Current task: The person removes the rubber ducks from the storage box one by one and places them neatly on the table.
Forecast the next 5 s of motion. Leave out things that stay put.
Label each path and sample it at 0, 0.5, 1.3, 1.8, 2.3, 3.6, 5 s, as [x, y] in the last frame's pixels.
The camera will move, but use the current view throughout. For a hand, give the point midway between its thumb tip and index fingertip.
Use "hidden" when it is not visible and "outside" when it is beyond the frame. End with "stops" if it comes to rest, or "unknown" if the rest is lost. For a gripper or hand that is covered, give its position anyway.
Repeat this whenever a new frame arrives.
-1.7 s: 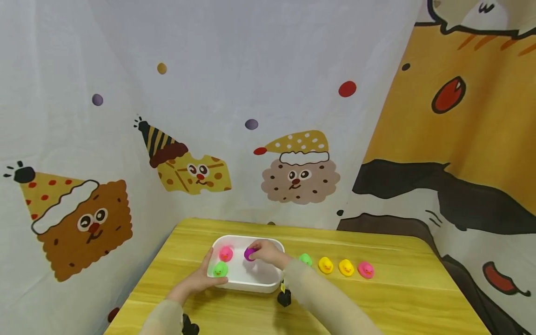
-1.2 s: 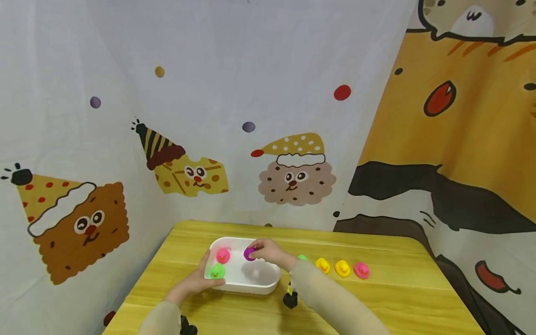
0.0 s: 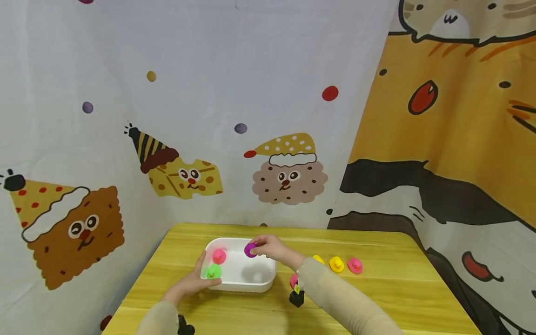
purple rubber duck: [250, 250] [254, 251] [263, 251] [277, 252] [292, 259] [317, 277] [318, 284]
right hand: [251, 250] [254, 252] [262, 251] [276, 252] [292, 259] [319, 277] [321, 277]

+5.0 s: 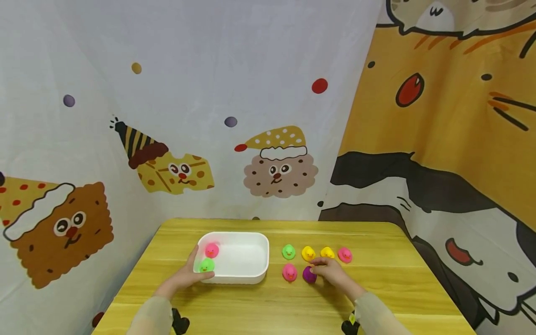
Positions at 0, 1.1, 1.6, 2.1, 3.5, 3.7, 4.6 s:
right hand: [312, 267] [257, 244] [230, 246] [215, 254] [205, 266] [204, 267] [208, 266]

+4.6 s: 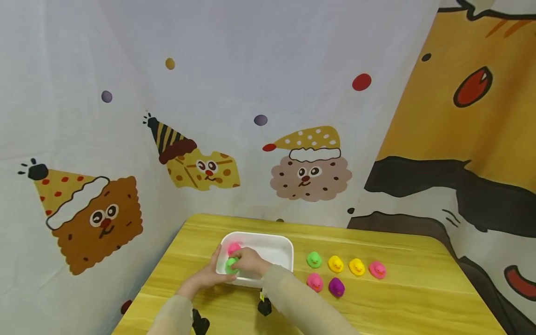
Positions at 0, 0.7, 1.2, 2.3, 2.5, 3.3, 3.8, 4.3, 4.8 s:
green rubber duck: [231, 265] [244, 258] [255, 256] [282, 250] [288, 248] [316, 254] [336, 262] [349, 274] [358, 285]
right hand: [231, 267] [242, 259] [254, 256] [281, 250] [287, 248] [316, 253] [337, 261] [351, 274] [360, 284]

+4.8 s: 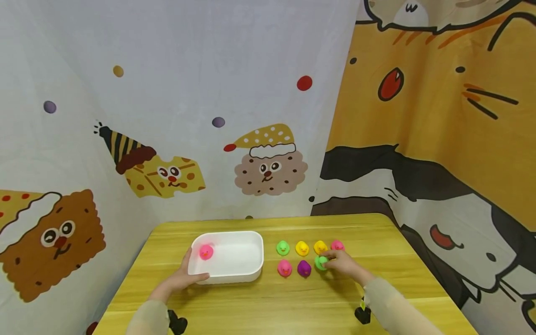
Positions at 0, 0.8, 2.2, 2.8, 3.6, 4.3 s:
right hand: [323, 263] [325, 266] [320, 254] [280, 238] [224, 240] [208, 250]

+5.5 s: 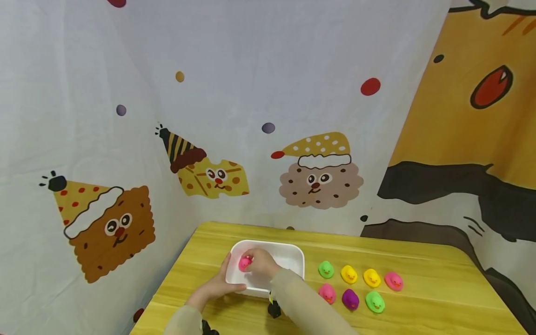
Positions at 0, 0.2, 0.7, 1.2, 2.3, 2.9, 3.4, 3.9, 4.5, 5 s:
pink rubber duck: [245, 264] [246, 267] [246, 268] [251, 260] [270, 257] [287, 256] [312, 257] [344, 259] [382, 276] [401, 296]
right hand: [245, 267] [246, 270] [247, 272] [249, 264] [267, 261] [284, 259] [308, 257] [341, 259] [381, 274] [404, 295]

